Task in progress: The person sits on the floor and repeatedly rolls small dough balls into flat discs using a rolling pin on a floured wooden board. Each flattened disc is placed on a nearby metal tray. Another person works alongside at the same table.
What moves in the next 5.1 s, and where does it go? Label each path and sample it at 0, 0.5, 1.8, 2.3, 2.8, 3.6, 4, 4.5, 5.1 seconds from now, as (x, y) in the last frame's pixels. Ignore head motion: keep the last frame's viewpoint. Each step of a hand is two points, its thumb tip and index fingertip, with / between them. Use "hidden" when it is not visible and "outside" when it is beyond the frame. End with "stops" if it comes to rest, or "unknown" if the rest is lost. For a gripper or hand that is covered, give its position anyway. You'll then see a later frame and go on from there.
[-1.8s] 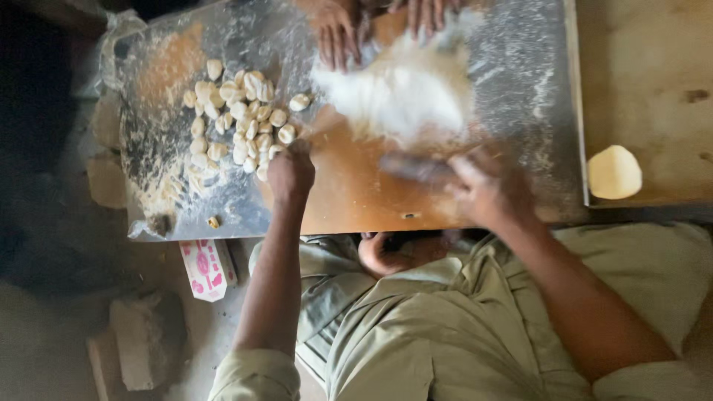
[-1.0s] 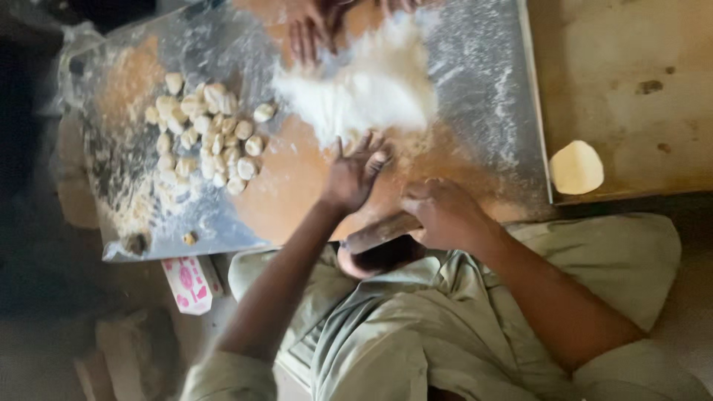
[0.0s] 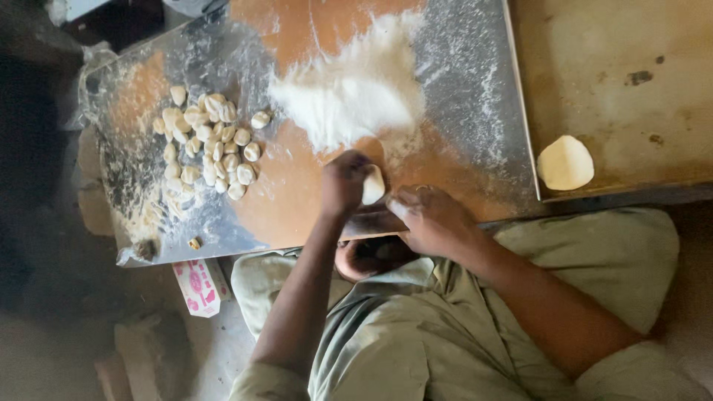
wooden rolling pin: (390, 222) (382, 178) (381, 215) (382, 175) (392, 229) (384, 167) (395, 207) (383, 194) (383, 212)
dough piece: (372, 184) (365, 188) (630, 149) stops
dough piece: hidden hidden hidden (275, 166) (350, 164) (374, 181) (381, 181) (371, 183) (379, 185)
left hand: (367, 167)/(367, 165) (344, 123)/(338, 114) (278, 142)/(247, 125) (281, 167)/(283, 160) (371, 190)/(359, 156) (349, 97)/(327, 71) (373, 170)/(375, 158) (349, 148)/(342, 149) (365, 179)/(367, 170)
right hand: (405, 228)/(397, 206) (383, 193)/(394, 169) (401, 218)/(389, 197) (400, 191)/(401, 164) (410, 233)/(396, 210) (392, 171)/(408, 152) (409, 216)/(402, 191) (388, 204)/(393, 187) (404, 222)/(395, 207)

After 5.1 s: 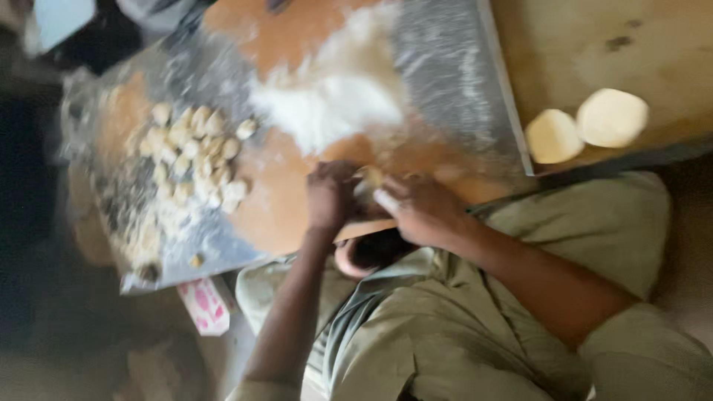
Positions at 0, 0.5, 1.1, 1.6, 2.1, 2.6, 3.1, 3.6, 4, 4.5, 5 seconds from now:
wooden rolling pin: (377, 207) (364, 236) (422, 137) (389, 217) (395, 224) (382, 179) (394, 203) (370, 196) (375, 208) (382, 232) (373, 216)
dough piece: (369, 180) (680, 99) stops
dough piece: hidden hidden (260, 196) (331, 169) (361, 145) (373, 167) (375, 178) (357, 186) (361, 186) (499, 54) (544, 78)
left hand: (355, 177)/(356, 167) (668, 168)/(688, 115) (292, 200)/(266, 190) (329, 179)/(334, 165) (370, 171)/(371, 144) (349, 138)/(325, 114) (367, 185)/(363, 162) (330, 156)/(321, 153) (342, 189)/(340, 178) (489, 98)/(491, 96) (270, 135)/(234, 133)
right hand: (398, 214)/(388, 200) (390, 233)/(375, 211) (441, 154)/(443, 123) (411, 213)/(395, 199) (421, 223)/(396, 204) (388, 190)/(392, 165) (414, 214)/(394, 186) (383, 211)/(381, 185) (390, 221)/(386, 197) (386, 230)/(379, 219) (391, 218)/(382, 199)

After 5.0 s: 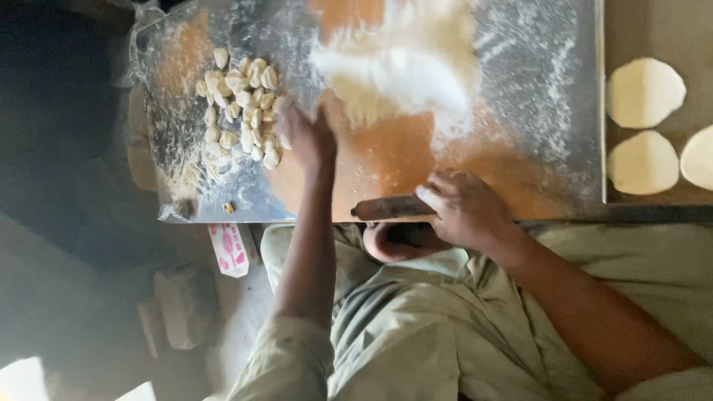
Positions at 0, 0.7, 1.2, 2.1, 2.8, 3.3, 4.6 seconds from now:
wooden rolling pin: (410, 206) (419, 214) (421, 221) (434, 194) (429, 161) (417, 209) (454, 131)
dough piece: (285, 125) (381, 150) (389, 133) (418, 167) (414, 171) (415, 170) outside
left hand: (322, 100)/(287, 91) (378, 148)/(381, 138) (397, 151)/(400, 124) (410, 160)/(406, 145) (399, 85)/(396, 83) (412, 151)/(415, 150) (299, 168)/(300, 158)
right hand: (428, 213)/(423, 191) (442, 218)/(433, 193) (441, 223)/(434, 195) (448, 204)/(447, 173) (428, 176)/(445, 158) (436, 207)/(425, 190) (476, 166)/(485, 130)

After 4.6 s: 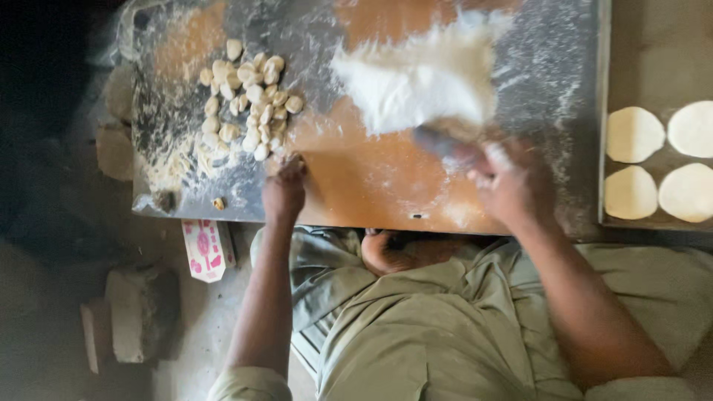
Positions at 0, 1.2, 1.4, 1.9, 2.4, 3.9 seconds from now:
wooden rolling pin: (462, 151) (440, 211) (442, 173) (438, 218) (438, 174) (434, 207)
dough piece: (290, 163) (424, 183) (423, 181) (431, 182) (419, 186) hidden
left hand: (300, 172)/(300, 162) (421, 190)/(418, 161) (413, 116)/(403, 87) (426, 173)/(428, 158) (419, 104)/(416, 95) (281, 139)/(252, 132)
right hand: (480, 185)/(490, 154) (452, 225)/(454, 196) (447, 183)/(464, 157) (460, 228)/(451, 202) (441, 186)/(458, 169) (451, 217)/(451, 187)

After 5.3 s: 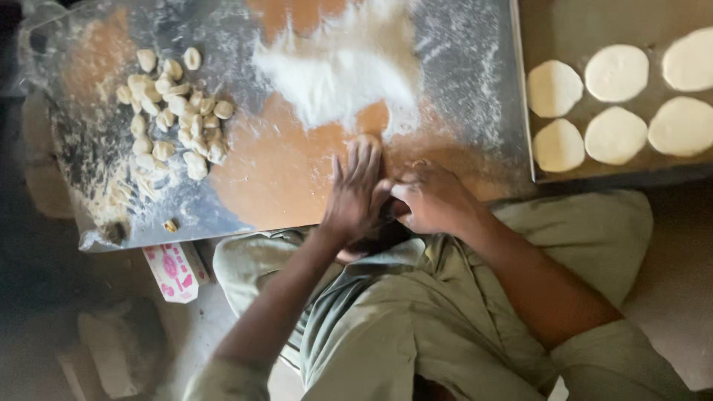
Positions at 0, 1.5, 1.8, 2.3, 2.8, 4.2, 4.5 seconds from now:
wooden rolling pin: (396, 207) (380, 170) (375, 197) (374, 198) (374, 198) (384, 213) (379, 165)
dough piece: (364, 149) (365, 172) (362, 168) (561, 15) (550, 27) stops
dough piece: hidden hidden hidden hidden (188, 149) (352, 147) (366, 170)
left hand: (386, 183)/(373, 148) (351, 108)/(347, 106) (349, 173)/(349, 154) (562, 46)/(571, 15) (218, 131)/(183, 128) (375, 181)/(366, 139) (346, 112)/(316, 85)
right hand: (401, 218)/(388, 189) (382, 185)/(398, 164) (393, 211)/(387, 187) (386, 197)/(380, 185) (398, 204)/(387, 178) (403, 221)/(392, 191) (383, 179)/(396, 158)

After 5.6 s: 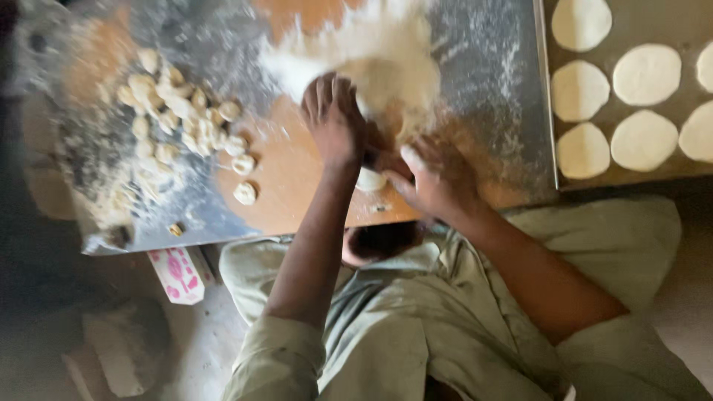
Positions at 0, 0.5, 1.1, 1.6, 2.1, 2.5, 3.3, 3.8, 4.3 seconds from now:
wooden rolling pin: (388, 162) (389, 211) (410, 250) (429, 140) (445, 153) (422, 173) (454, 193) stops
metal baking tray: (635, 61) (635, 61) (635, 61) (635, 61) (635, 61) (635, 61) (582, 195) hidden hidden
dough piece: (370, 177) (377, 174) hidden hidden (639, 17) (639, 17) hidden hidden hidden
left hand: (356, 108)/(345, 92) (371, 158)/(373, 148) (526, 158)/(544, 137) (401, 245)/(403, 215) (350, 143)/(317, 104) (355, 179)/(323, 149) (378, 183)/(355, 141) (400, 208)/(388, 157) (410, 175)/(393, 131)
right hand: (392, 184)/(404, 157) (404, 210)/(392, 192) (397, 216)/(386, 205) (432, 155)/(435, 137) (467, 153)/(486, 121) (457, 160)/(481, 132) (560, 150)/(589, 106) outside outside

